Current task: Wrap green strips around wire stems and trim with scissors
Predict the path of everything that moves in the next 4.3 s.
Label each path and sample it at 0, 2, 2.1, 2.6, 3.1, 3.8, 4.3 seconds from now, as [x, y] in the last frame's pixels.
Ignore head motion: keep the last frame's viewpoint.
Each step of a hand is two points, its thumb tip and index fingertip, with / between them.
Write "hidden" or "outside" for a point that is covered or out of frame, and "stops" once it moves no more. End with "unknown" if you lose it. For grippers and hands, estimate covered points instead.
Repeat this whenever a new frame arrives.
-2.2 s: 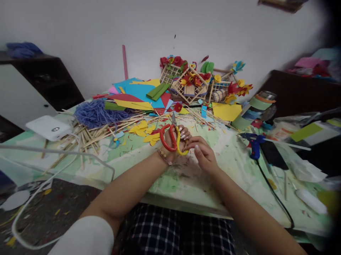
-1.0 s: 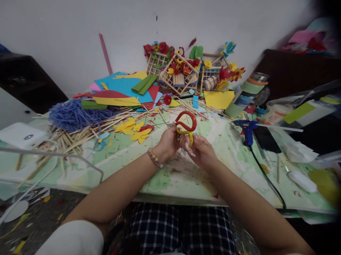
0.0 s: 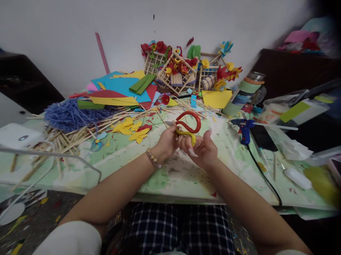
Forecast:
red and yellow scissors: [184, 127] hidden [163, 119] [167, 121] stops
thin green wire stem: [162, 119] [172, 138] stops
right hand: [208, 128]/[192, 153] [179, 137]/[177, 137] [179, 136]/[177, 137] [182, 137]/[179, 135] [180, 138]/[176, 132] [179, 141]/[174, 137] [180, 141]/[174, 138]

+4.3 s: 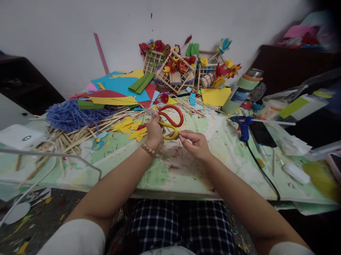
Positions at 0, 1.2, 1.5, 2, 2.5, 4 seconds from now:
red and yellow scissors: [164, 120] [167, 121] [167, 121] [167, 121] [170, 124] [171, 129]
thin green wire stem: [174, 137] [176, 138] [176, 138] [175, 138] [191, 136] [191, 136]
left hand: [155, 107]/[160, 121] [159, 110]/[160, 121] [160, 111]/[161, 122] [158, 110]/[162, 123] [162, 107]/[172, 121] [170, 114]/[176, 113]
right hand: [178, 138]/[172, 135] [180, 137]/[172, 136] [180, 140]/[173, 136] [178, 137]/[171, 138] [174, 147]/[170, 153] outside

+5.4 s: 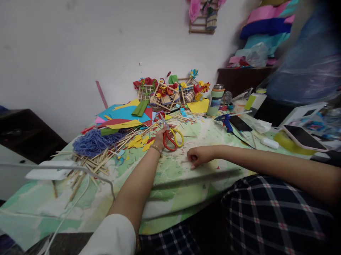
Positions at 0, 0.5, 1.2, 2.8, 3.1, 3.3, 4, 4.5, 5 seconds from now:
right hand: [193, 171]/[192, 164] [200, 181]/[192, 165] [194, 228]/[193, 225] [183, 198]/[177, 188] [160, 215]/[164, 209] [164, 210]/[166, 202] [177, 137]/[181, 143] [177, 137]/[175, 135] [176, 137]/[173, 138]

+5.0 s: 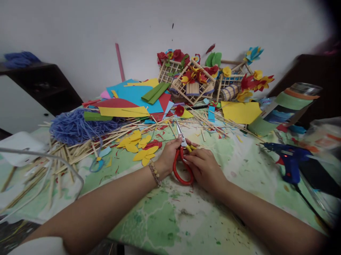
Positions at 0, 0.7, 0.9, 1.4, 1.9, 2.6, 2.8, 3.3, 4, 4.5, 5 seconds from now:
red and yellow scissors: [184, 156] [183, 154] [183, 153] [183, 152] [180, 152] [176, 148] [178, 151] [183, 155] stops
left hand: [185, 136]/[189, 142] [186, 136]/[189, 141] [185, 136]/[188, 141] [181, 134]/[186, 139] [172, 133]/[178, 137] [177, 138]/[175, 136] [186, 148]/[180, 142] [188, 152]/[185, 150] [187, 150]/[185, 146] stops
right hand: [187, 161]/[183, 159] [183, 160]/[183, 159] [185, 157]/[183, 159] [198, 151]/[196, 156] [198, 161]/[195, 161] [188, 166]/[187, 158] [190, 167]/[188, 160] [190, 168]/[192, 168] [190, 167]/[193, 168] [193, 165]/[193, 165] [191, 167]/[192, 165]

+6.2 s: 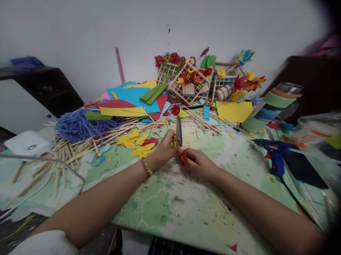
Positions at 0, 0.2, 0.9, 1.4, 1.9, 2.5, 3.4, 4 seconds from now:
red and yellow scissors: [180, 146] [181, 148] [180, 143] [179, 138] [185, 135] [197, 132] [183, 140] [183, 140]
thin green wire stem: hidden hidden hidden hidden hidden [201, 157] [198, 159] [184, 137]
left hand: [183, 149]/[180, 139] [185, 143]/[177, 140] [177, 130]/[172, 141] [171, 131]/[169, 138] [177, 132]/[177, 134] [180, 152]/[182, 146] [154, 135]/[154, 135] [145, 130]/[146, 132]
right hand: [183, 160]/[184, 164] [181, 163]/[180, 161] [185, 160]/[182, 157] [194, 152]/[185, 150] [198, 136]/[192, 139] [207, 133]/[206, 132] [205, 162]/[205, 162] [188, 142]/[190, 146]

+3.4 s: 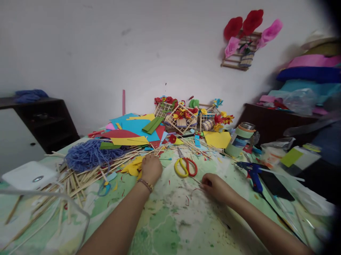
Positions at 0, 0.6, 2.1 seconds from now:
thin green wire stem: [198, 181] [186, 162] [170, 160]
left hand: [158, 162]/[157, 162] [151, 157]/[150, 159] [157, 158]/[158, 159]
right hand: [203, 185]/[203, 185] [188, 166]/[190, 170] [172, 163]/[169, 162]

